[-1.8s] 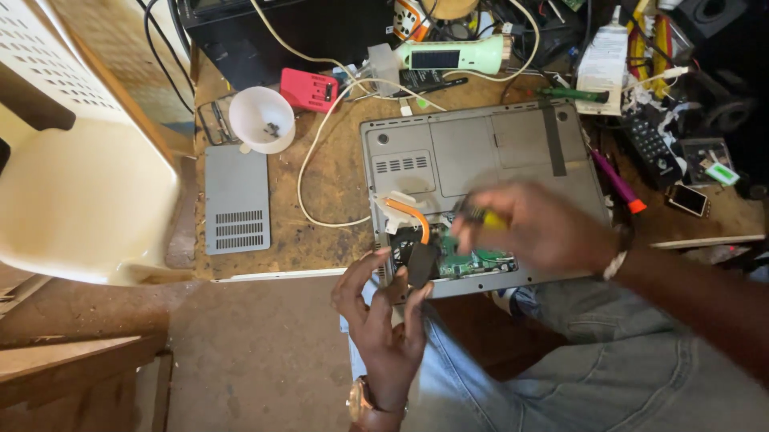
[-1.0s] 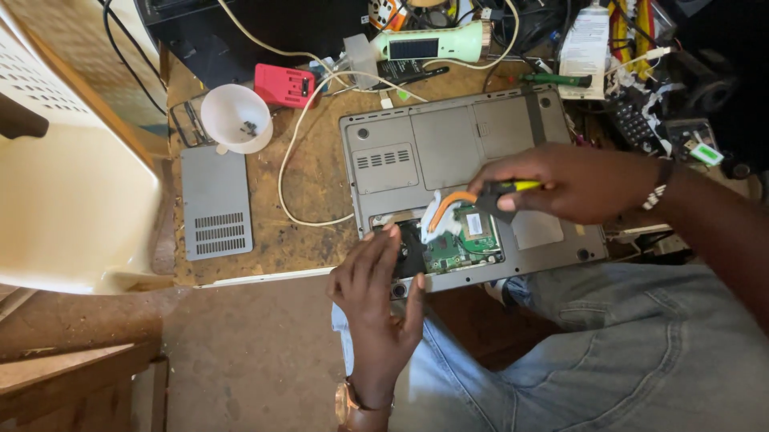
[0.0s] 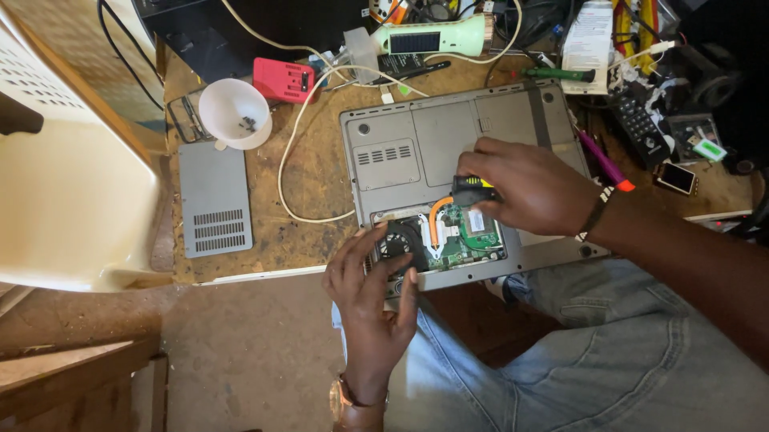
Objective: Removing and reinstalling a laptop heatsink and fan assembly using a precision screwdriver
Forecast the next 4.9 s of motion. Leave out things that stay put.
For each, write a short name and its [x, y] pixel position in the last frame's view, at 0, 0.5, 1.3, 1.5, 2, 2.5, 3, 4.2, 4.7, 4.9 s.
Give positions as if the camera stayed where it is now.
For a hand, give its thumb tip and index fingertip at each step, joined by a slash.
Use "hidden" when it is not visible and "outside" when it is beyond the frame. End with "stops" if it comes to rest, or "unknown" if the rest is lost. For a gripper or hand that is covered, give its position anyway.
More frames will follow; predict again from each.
copper heatsink with heat pipe: [445, 205] [439, 202] [465, 223] [464, 223] [460, 226] [460, 189] [482, 186] [492, 187] [479, 202] [479, 202]
yellow and black precision screwdriver: [482, 184] [489, 175] [478, 187] [475, 187] [469, 191] [508, 152] [532, 142] [519, 157] [501, 130] [442, 196]
left hand: [412, 271]/[413, 260] [414, 272]/[412, 257] [416, 271]/[414, 256] [417, 271]/[414, 257] [417, 271]/[415, 257] [411, 270]/[411, 257] [376, 261]/[373, 242] [375, 264]/[373, 241] [367, 263]/[361, 235] [369, 262]/[363, 235]
right hand: [476, 209]/[468, 186] [465, 204]/[449, 177] [448, 225]/[457, 196] [446, 224]/[461, 204] [439, 227]/[469, 206] [477, 188]/[467, 168] [514, 173]/[492, 155] [511, 188]/[495, 156] [473, 161]/[477, 155] [444, 205]/[440, 197]

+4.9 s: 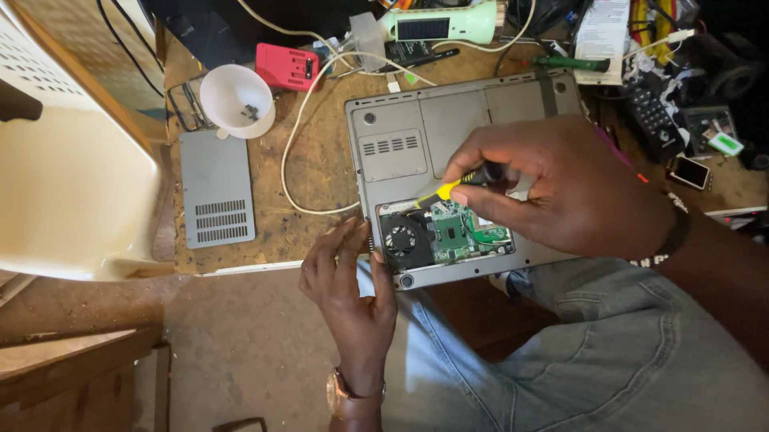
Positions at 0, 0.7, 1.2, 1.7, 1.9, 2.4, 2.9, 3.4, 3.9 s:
yellow and black precision screwdriver: [453, 188] [461, 180] [399, 201] [384, 209] [385, 208] [402, 198] [405, 227] [443, 197] [437, 203]
left hand: [375, 255]/[368, 228] [378, 255]/[372, 227] [374, 257]/[369, 227] [371, 256]/[367, 226] [373, 256]/[365, 226] [367, 259]/[367, 225] [359, 264]/[367, 225] [360, 256]/[367, 225] [362, 254]/[367, 225]
right hand: [454, 198]/[450, 189] [462, 185]/[456, 187] [408, 212]/[396, 196] [394, 223]/[384, 205] [397, 221]/[385, 204] [405, 210]/[402, 198] [399, 251]/[406, 245] [450, 209]/[445, 207] [437, 216]/[436, 214]

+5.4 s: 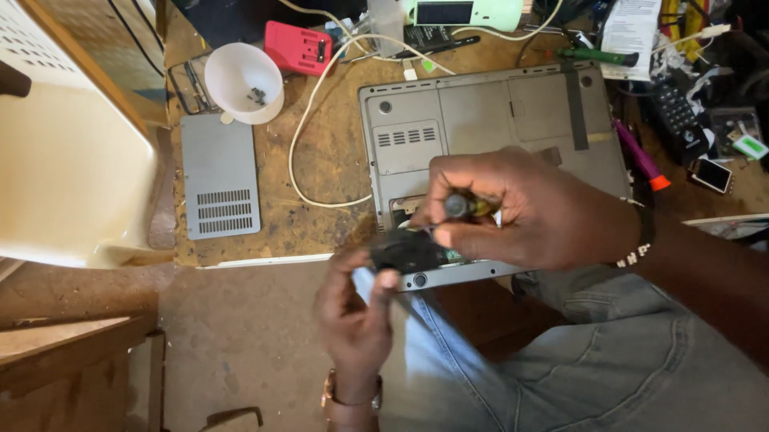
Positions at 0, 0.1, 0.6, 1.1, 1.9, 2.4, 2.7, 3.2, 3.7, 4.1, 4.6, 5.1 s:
copper heatsink with heat pipe: [547, 157] [547, 157] [547, 157] [524, 185] [478, 188] [454, 216] [456, 227] [445, 230] [444, 213] [443, 206] [442, 202] [445, 185]
yellow and black precision screwdriver: [470, 208] [500, 164] [595, 94] [617, 85] stops
black laptop cooling fan: [406, 252] [343, 232] [310, 226] [307, 223] stops
left hand: [390, 274]/[374, 255] [320, 262]/[315, 251] [288, 242]/[268, 242] [299, 239]/[277, 234] [279, 245]/[264, 237] [285, 244]/[268, 235] [288, 243]/[269, 235] [289, 244]/[277, 233] stops
right hand: [437, 238]/[443, 237] [452, 211]/[443, 182] [571, 100]/[570, 73] [545, 188]/[525, 162] [504, 200]/[496, 176] [483, 227]/[477, 202] [483, 242]/[475, 217] [468, 242]/[453, 217] [464, 216]/[446, 194] [463, 208]/[451, 187] [461, 206]/[450, 183] [478, 191]/[464, 166]

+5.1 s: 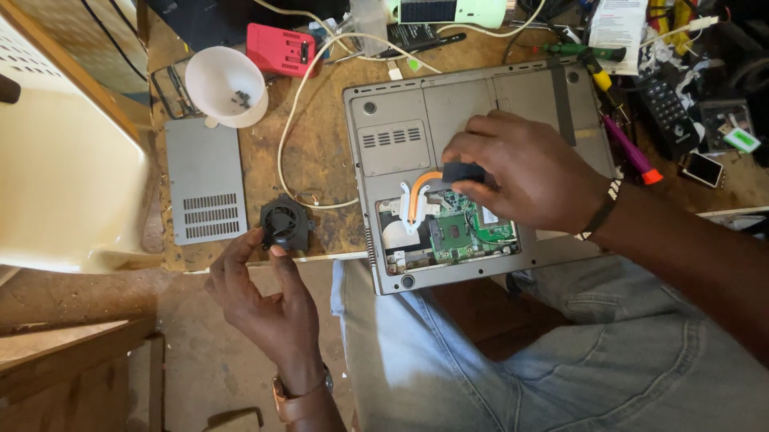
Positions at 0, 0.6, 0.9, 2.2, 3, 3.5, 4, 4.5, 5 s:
copper heatsink with heat pipe: [425, 182] [424, 192] [427, 201] [427, 206] [444, 155] [454, 164] [481, 134] [480, 176] [438, 166]
left hand: [271, 246]/[260, 234] [269, 246]/[261, 235] [270, 246]/[261, 235] [270, 245]/[264, 236] [271, 242]/[265, 233] [267, 243]/[264, 235] [335, 209]/[312, 192] [391, 212]/[386, 191] [442, 224]/[422, 188]
right hand: [462, 187]/[448, 162] [455, 198]/[440, 173] [450, 202]/[436, 183] [452, 213]/[435, 188] [464, 176]/[441, 183] [470, 191]/[438, 198] [458, 171]/[436, 169] [495, 160]/[465, 160] [463, 136]/[425, 143]

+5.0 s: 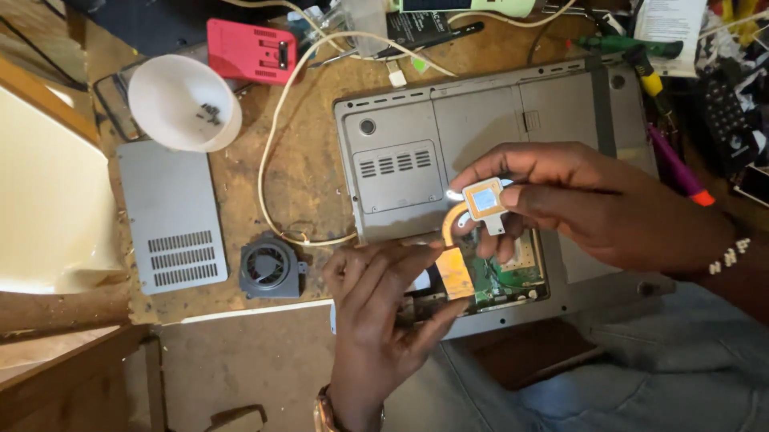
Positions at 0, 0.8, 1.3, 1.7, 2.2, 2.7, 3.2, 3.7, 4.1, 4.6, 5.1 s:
copper heatsink with heat pipe: [464, 226] [455, 258] [465, 271] [458, 266] [462, 263] [460, 258] [447, 302] [450, 304] [470, 298] stops
left hand: [469, 299]/[443, 252] [447, 322]/[435, 277] [444, 337]/[442, 287] [444, 336]/[438, 283] [427, 315]/[433, 270] [437, 313]/[428, 276] [378, 298]/[390, 299] [398, 295]/[411, 299] [436, 317]/[422, 284] [430, 316]/[427, 308] [422, 312]/[425, 313]
right hand: [498, 193]/[446, 193] [528, 197]/[469, 191] [503, 215]/[468, 205] [494, 240]/[459, 230] [504, 249]/[485, 240] [498, 243]/[455, 229] [498, 264]/[463, 257] [476, 281]/[451, 271] [474, 246]/[468, 257] [473, 248]/[460, 254] [477, 241]/[463, 250]

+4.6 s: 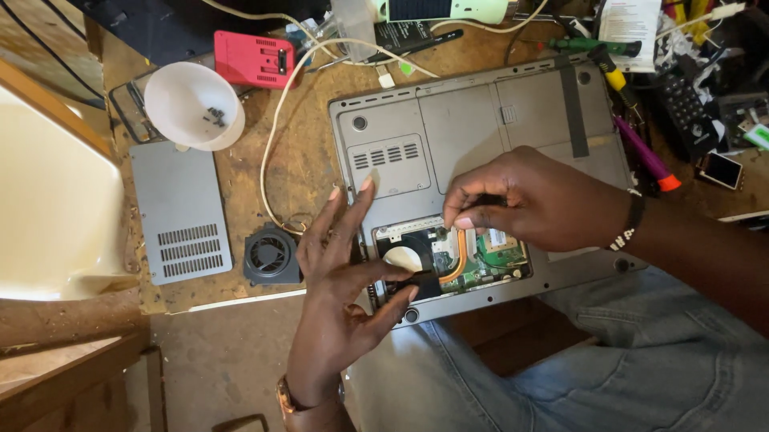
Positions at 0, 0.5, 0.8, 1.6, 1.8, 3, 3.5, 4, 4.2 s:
left hand: [418, 285]/[415, 279] [410, 279]/[413, 282] [417, 284]/[410, 285] [420, 287]/[414, 295] [425, 291]/[411, 300] [425, 289]/[422, 282] [428, 290]/[419, 269] stops
right hand: [455, 222]/[444, 231] [458, 215]/[447, 226] [455, 226]/[449, 229] [453, 235]/[448, 242] [458, 242]/[451, 242] [457, 249]/[452, 241] [457, 250]/[455, 245] [462, 265]/[446, 245] [464, 266]/[448, 247]

